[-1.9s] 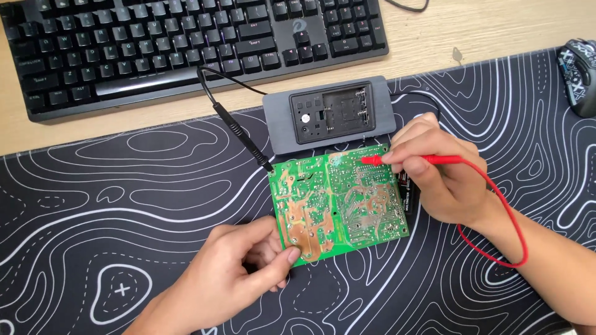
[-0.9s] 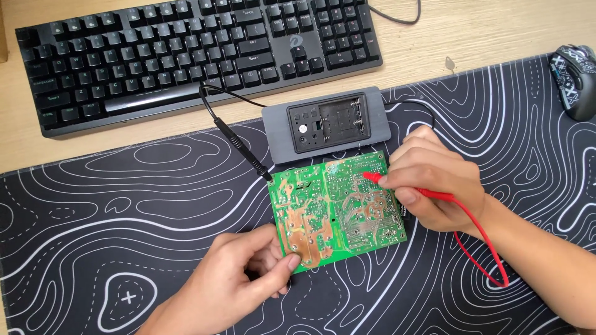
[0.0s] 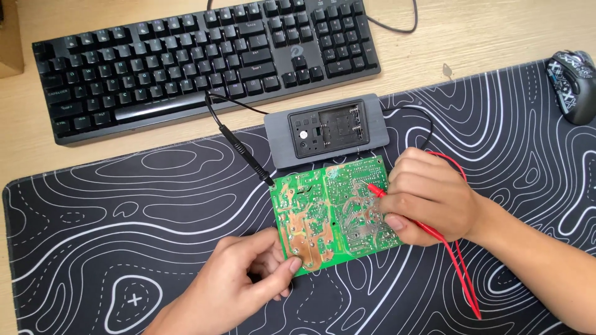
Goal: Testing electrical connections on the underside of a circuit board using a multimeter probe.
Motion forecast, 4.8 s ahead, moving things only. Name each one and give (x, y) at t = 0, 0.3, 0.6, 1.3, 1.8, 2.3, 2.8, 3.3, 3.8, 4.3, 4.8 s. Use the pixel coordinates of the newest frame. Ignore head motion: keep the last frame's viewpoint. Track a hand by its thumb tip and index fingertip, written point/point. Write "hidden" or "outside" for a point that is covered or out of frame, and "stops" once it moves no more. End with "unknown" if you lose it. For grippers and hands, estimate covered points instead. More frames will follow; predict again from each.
red multimeter probe: (402, 212) (401, 218) (404, 215) (404, 205) (406, 200) (412, 193) (414, 191) (418, 191) (422, 190) (426, 190) (431, 189)
right hand: (389, 215)/(381, 211) (394, 227)/(378, 217) (389, 205)/(360, 196) (388, 195)/(370, 190) (387, 190)/(374, 191) (391, 187)/(375, 188) (393, 190)/(376, 186) (393, 188)/(380, 185) (396, 186)/(383, 184) (402, 181)/(393, 187) (405, 179)/(396, 185)

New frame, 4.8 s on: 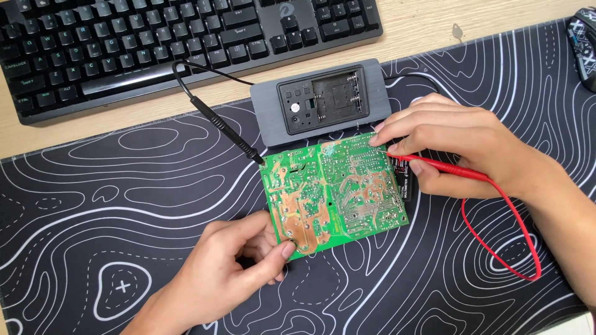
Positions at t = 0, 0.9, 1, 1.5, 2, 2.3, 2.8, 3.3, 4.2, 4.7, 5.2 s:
red multimeter probe: (436, 166) (429, 210) (429, 219) (384, 244) (386, 223) (390, 211) (371, 233) (368, 261) (374, 199) (388, 184) (395, 191)
right hand: (408, 155)/(398, 161) (409, 187)/(403, 190) (401, 203)/(400, 199) (360, 249)/(349, 237) (354, 230)/(352, 222) (374, 218)/(353, 207) (355, 238)/(339, 226) (353, 267)/(334, 253) (365, 198)/(354, 182) (379, 185)/(368, 173) (382, 183)/(374, 190)

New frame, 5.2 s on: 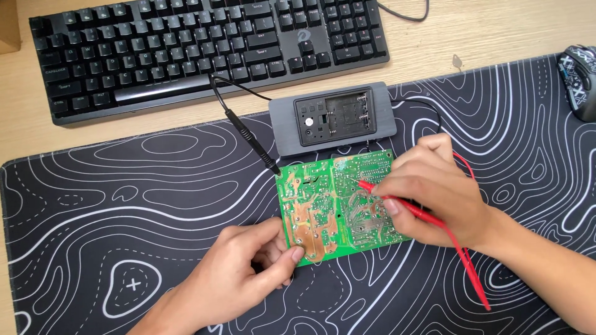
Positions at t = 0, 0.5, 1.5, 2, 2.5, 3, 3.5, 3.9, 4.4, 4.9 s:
red multimeter probe: (400, 203) (384, 233) (382, 244) (371, 273) (361, 286) (351, 284) (354, 281) (351, 270) (364, 221) (382, 197)
right hand: (389, 195)/(381, 201) (366, 239)/(358, 220) (371, 252)/(351, 231) (358, 286)/(337, 263) (347, 301)/(322, 281) (332, 297)/(311, 278) (336, 292)/(314, 272) (335, 279)/(312, 259) (350, 230)/(330, 208) (369, 204)/(369, 198)

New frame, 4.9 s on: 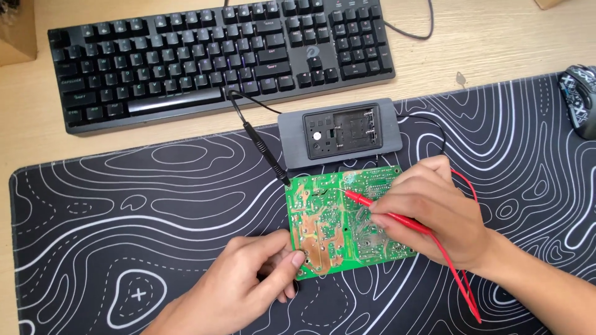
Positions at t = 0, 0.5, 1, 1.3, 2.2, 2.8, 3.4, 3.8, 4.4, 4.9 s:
red multimeter probe: (387, 211) (370, 243) (370, 263) (367, 280) (385, 248) (408, 201) (423, 179) (426, 172) (431, 162) (434, 157)
right hand: (374, 218)/(375, 212) (364, 249)/(356, 236) (364, 275)/(350, 257) (360, 289)/(346, 276) (384, 255)/(367, 252) (408, 198)/(390, 204) (427, 170)/(411, 182) (430, 160)/(415, 173) (435, 151)/(421, 163) (438, 147)/(429, 158)

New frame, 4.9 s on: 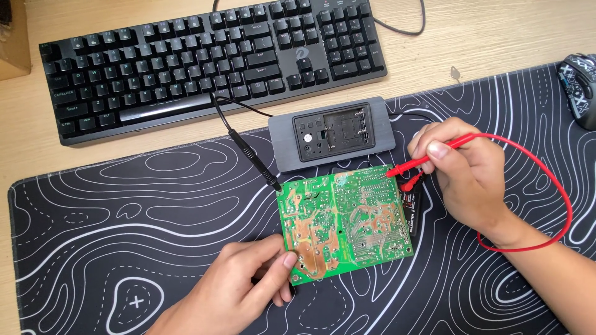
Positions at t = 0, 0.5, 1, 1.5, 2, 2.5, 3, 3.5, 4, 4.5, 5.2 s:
red multimeter probe: (428, 156) (415, 179) (391, 207) (382, 228) (381, 225) (375, 230) (372, 239) (372, 247) (374, 240) (390, 193) (382, 220)
right hand: (433, 146)/(424, 157) (420, 179)/(403, 179) (391, 215)/(375, 204) (378, 239)/(363, 224) (379, 234)/(360, 224) (375, 241)/(355, 228) (373, 250)/(351, 236) (375, 257)/(351, 245) (376, 252)/(354, 241) (393, 197)/(374, 192) (385, 228)/(366, 221)

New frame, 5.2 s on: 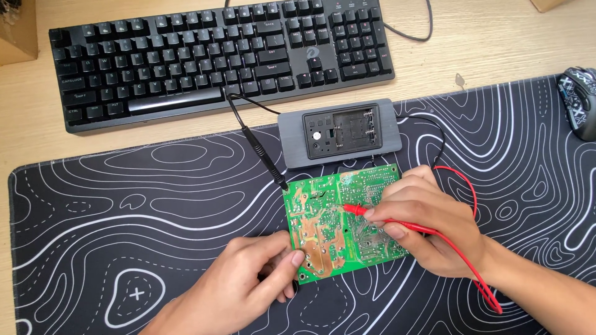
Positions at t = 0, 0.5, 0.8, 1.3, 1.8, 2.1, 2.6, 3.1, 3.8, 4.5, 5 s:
red multimeter probe: (388, 220) (390, 227) (395, 231) (424, 218) (443, 187) (442, 183) (439, 179) (432, 178) (418, 188) (411, 200) (398, 220)
right hand: (392, 227)/(371, 220) (389, 234)/(369, 229) (393, 238)/(374, 234) (421, 219)/(403, 227) (443, 181)/(425, 195) (445, 174)/(427, 190) (443, 173)/(424, 181) (436, 175)/(418, 182) (424, 189)/(405, 191) (409, 207)/(393, 203) (385, 216)/(385, 220)

